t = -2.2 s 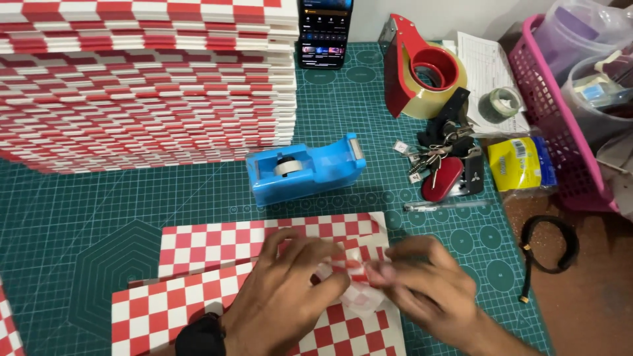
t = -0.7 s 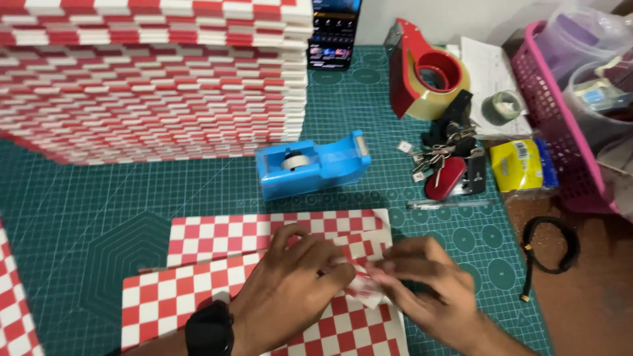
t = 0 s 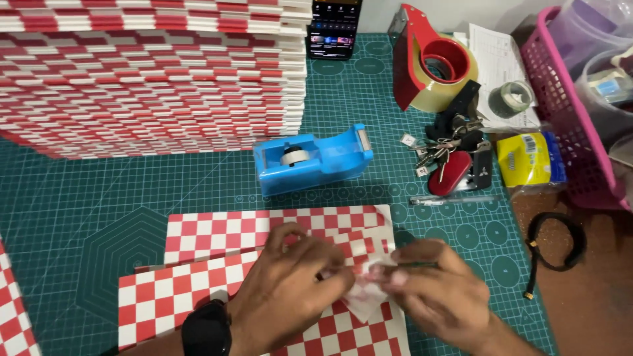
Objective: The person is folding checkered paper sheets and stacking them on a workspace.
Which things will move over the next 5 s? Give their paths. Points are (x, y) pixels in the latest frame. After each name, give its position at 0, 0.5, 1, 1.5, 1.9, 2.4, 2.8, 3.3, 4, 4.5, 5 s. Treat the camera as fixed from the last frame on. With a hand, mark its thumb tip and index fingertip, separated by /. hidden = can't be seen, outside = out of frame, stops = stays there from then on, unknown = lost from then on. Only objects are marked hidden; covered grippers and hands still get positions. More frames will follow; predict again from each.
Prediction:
left hand: (339, 270)/(340, 274) (337, 275)/(340, 279) (336, 270)/(338, 282) (337, 266)/(338, 283) (338, 277)/(334, 281) (340, 269)/(331, 275) (343, 265)/(337, 276) (333, 259)/(337, 274) (332, 266)/(351, 252) (334, 268)/(335, 278) (340, 272)/(337, 283)
right hand: (381, 282)/(388, 263) (377, 274)/(387, 253) (372, 263)/(378, 243) (374, 261)/(375, 239) (389, 274)/(390, 255) (377, 262)/(376, 238) (378, 262)/(392, 234) (388, 264)/(391, 245) (384, 257)/(378, 235) (378, 266)/(389, 244) (374, 264)/(377, 244)

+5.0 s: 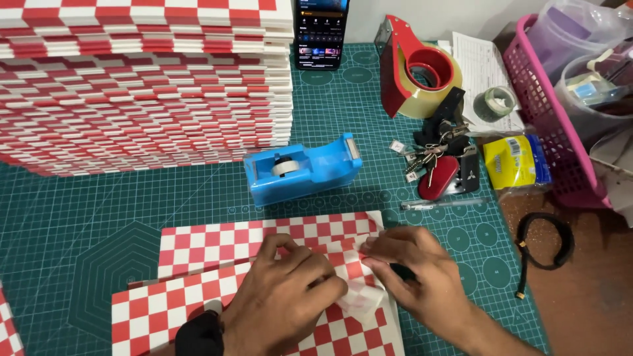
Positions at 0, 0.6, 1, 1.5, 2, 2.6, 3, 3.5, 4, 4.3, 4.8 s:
left hand: (334, 277)/(331, 288) (334, 278)/(332, 286) (319, 281)/(343, 271) (328, 274)/(331, 278) (330, 275)/(331, 284) (334, 276)/(335, 273) (330, 277)/(331, 279) (327, 272)/(329, 287) (338, 281)/(324, 280) (327, 284)/(329, 281) (320, 270)/(326, 283)
right hand: (368, 268)/(370, 248) (366, 272)/(370, 247) (374, 263)/(381, 234) (378, 274)/(387, 255) (369, 274)/(375, 250) (378, 274)/(383, 254) (369, 267)/(374, 240) (368, 270)/(372, 245) (372, 265)/(370, 244) (370, 268)/(373, 245) (369, 262)/(375, 237)

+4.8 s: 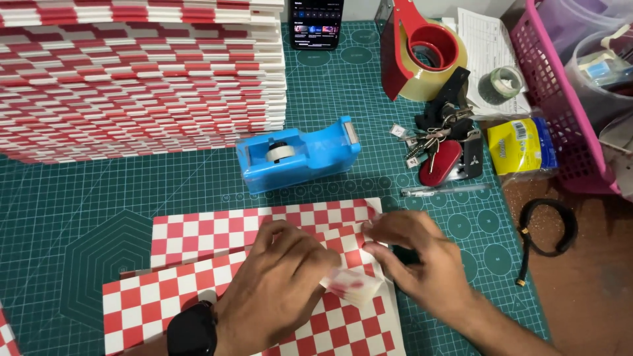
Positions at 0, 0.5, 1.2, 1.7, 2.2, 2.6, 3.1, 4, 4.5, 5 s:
left hand: (318, 261)/(323, 274) (321, 258)/(332, 268) (313, 265)/(338, 264) (321, 266)/(332, 273) (320, 267)/(329, 275) (321, 264)/(323, 274) (327, 268)/(330, 275) (323, 265)/(333, 272) (328, 269)/(336, 274) (317, 272)/(329, 259)
right hand: (368, 251)/(374, 226) (379, 251)/(378, 231) (367, 254)/(367, 231) (384, 258)/(383, 239) (367, 256)/(371, 231) (376, 262)/(380, 244) (368, 266)/(377, 246) (378, 261)/(383, 245) (368, 270)/(379, 246) (370, 258)/(380, 230)

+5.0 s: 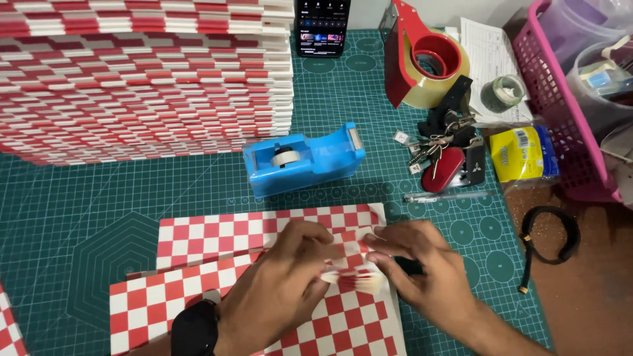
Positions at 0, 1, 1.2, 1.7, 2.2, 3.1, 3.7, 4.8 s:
left hand: (321, 275)/(334, 262) (326, 267)/(338, 268) (327, 267)/(333, 281) (325, 270)/(332, 270) (334, 278)/(332, 279) (322, 271)/(340, 269) (325, 267)/(331, 275) (319, 268)/(330, 273)
right hand: (374, 262)/(384, 234) (370, 259)/(380, 234) (371, 260)/(386, 232) (380, 261)/(383, 238) (373, 268)/(383, 242) (382, 256)/(385, 231) (374, 274)/(384, 254) (371, 259)/(381, 230)

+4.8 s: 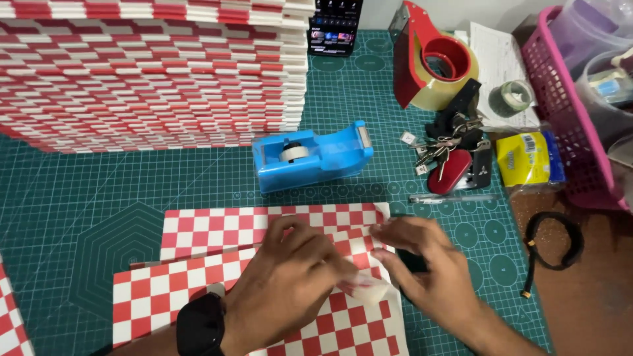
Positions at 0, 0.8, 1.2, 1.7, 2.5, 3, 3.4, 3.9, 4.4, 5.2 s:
left hand: (325, 265)/(336, 270) (334, 266)/(336, 278) (338, 267)/(345, 270) (341, 270)/(345, 272) (331, 267)/(345, 271) (336, 270)/(342, 275) (332, 269)/(337, 278) (334, 264)/(347, 262) (333, 268)/(335, 275) (334, 267)/(340, 275)
right hand: (377, 258)/(388, 230) (374, 261)/(386, 234) (388, 270)/(399, 250) (376, 269)/(388, 242) (387, 270)/(398, 249) (379, 270)/(393, 245) (372, 262)/(378, 236) (377, 261)/(386, 229) (375, 266)/(387, 239) (375, 270)/(387, 248)

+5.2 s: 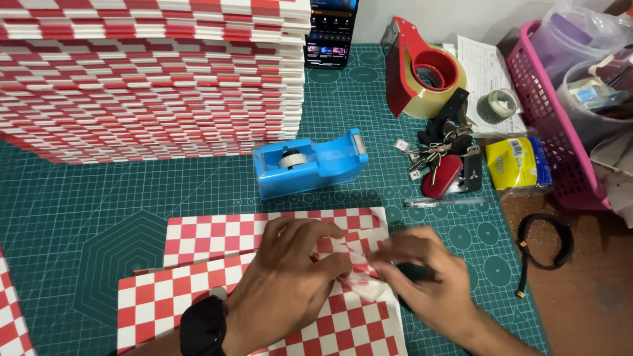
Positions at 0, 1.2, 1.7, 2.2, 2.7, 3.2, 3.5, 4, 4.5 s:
sheaf of red-and-white checkered paper sheets: (263, 313) (264, 313) (263, 313) (263, 314) (263, 313) (262, 313) (263, 322) (269, 346) outside
left hand: (333, 269)/(340, 276) (329, 268)/(336, 275) (332, 268)/(334, 278) (325, 267)/(340, 268) (328, 270)/(338, 279) (328, 274)/(341, 263) (331, 271)/(336, 284) (330, 272)/(343, 256) (337, 305)/(340, 315)
right hand: (374, 271)/(384, 249) (372, 264)/(380, 242) (375, 263)/(381, 236) (380, 260)/(384, 236) (385, 271)/(392, 250) (375, 263)/(380, 244) (375, 267)/(383, 247) (390, 309)/(406, 282) (374, 327)/(369, 264)

